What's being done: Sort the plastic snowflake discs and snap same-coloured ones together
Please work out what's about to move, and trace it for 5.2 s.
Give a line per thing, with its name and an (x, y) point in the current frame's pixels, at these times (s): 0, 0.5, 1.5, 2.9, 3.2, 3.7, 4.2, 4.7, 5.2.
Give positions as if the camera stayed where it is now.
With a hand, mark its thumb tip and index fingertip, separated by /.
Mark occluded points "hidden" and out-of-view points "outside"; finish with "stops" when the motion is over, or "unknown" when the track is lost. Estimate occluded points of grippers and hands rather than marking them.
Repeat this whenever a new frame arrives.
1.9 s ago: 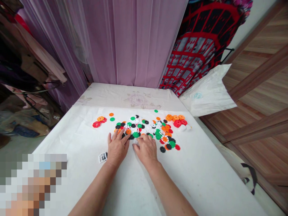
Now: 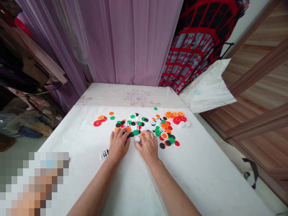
left hand: (128, 138)/(130, 132) (128, 138)/(131, 133) (132, 141)/(133, 134) (132, 142)/(134, 134) (132, 142)/(135, 137) (133, 142)/(135, 139) (132, 142)/(134, 139) (134, 142)/(136, 141) (139, 144)/(141, 137)
right hand: (138, 140)/(138, 138) (159, 138)/(156, 137) (148, 139)/(148, 137) (142, 140)/(140, 138) (141, 141)/(140, 139) (140, 141)/(139, 140) (149, 137)/(146, 134) (149, 139)/(146, 136) (150, 138)/(148, 134)

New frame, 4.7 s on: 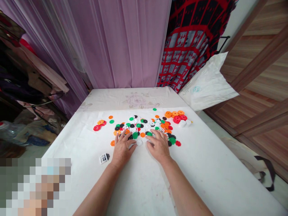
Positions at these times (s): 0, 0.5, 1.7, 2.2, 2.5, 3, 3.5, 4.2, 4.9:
white snowflake disc: hidden (148, 138) (151, 139) (151, 138) (150, 139) (141, 142) (140, 142) hidden hidden
left hand: (134, 144)/(136, 143) (139, 146)/(141, 139) stops
right hand: (149, 141)/(145, 138) (150, 140)/(148, 136) (150, 141)/(149, 136) (150, 140)/(151, 136) (151, 140)/(152, 138) (139, 143)/(139, 140) (142, 142)/(141, 139) (145, 141)/(145, 139) (139, 144)/(139, 141)

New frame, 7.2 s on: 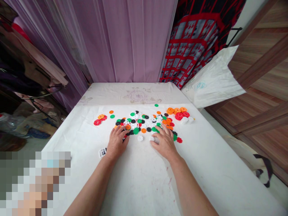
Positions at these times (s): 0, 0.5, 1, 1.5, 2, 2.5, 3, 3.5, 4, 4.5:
white snowflake disc: (153, 139) (143, 137) (141, 137) hidden hidden hidden hidden hidden hidden hidden
right hand: (152, 140)/(152, 138) (143, 139)/(142, 135) (141, 139)/(140, 136) (160, 132)/(158, 133) (156, 136)/(153, 136) (154, 137)/(154, 134) (152, 137)/(152, 135) (152, 138)/(151, 138) (152, 136)/(155, 136) (154, 136)/(154, 136)

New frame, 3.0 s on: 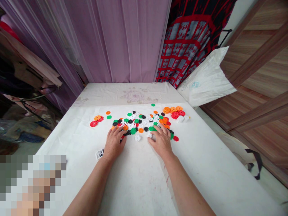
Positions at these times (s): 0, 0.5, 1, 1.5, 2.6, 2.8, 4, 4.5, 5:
white snowflake disc: (149, 136) (149, 136) (150, 135) (150, 135) (138, 136) hidden hidden hidden hidden
white snowflake disc: hidden hidden hidden hidden hidden hidden (148, 135) (138, 136) (137, 136)
right hand: (150, 137)/(150, 135) (149, 138)/(148, 137) (149, 136)/(152, 135) (151, 136)/(151, 136) (138, 138)/(137, 136) (154, 133)/(150, 133) (147, 135)/(148, 134) (138, 138)/(138, 135) (140, 137)/(139, 136)

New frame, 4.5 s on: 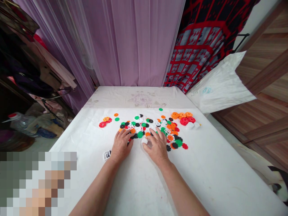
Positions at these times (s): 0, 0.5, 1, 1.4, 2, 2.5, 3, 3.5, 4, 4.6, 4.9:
right hand: (145, 142)/(145, 139) (146, 141)/(146, 140) (153, 137)/(147, 131) (157, 137)/(152, 134) (157, 140)/(151, 140) (161, 137)/(158, 132) (162, 137)/(157, 135) (160, 134)/(159, 132) (168, 136)/(165, 133) (164, 135)/(165, 134) (161, 135)/(163, 133)

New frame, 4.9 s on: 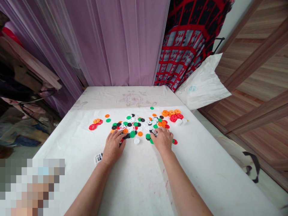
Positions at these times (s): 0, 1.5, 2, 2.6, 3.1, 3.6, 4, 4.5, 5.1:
white snowflake disc: hidden (157, 136) (154, 136) (137, 139) hidden hidden hidden hidden hidden
right hand: (153, 133)/(155, 131) (154, 135)/(155, 133) (148, 135)/(150, 133) (137, 142)/(137, 138) (154, 132)/(153, 133) (149, 133)/(147, 129) (150, 132)/(149, 132) (149, 132)/(150, 132) (150, 133)/(151, 130)

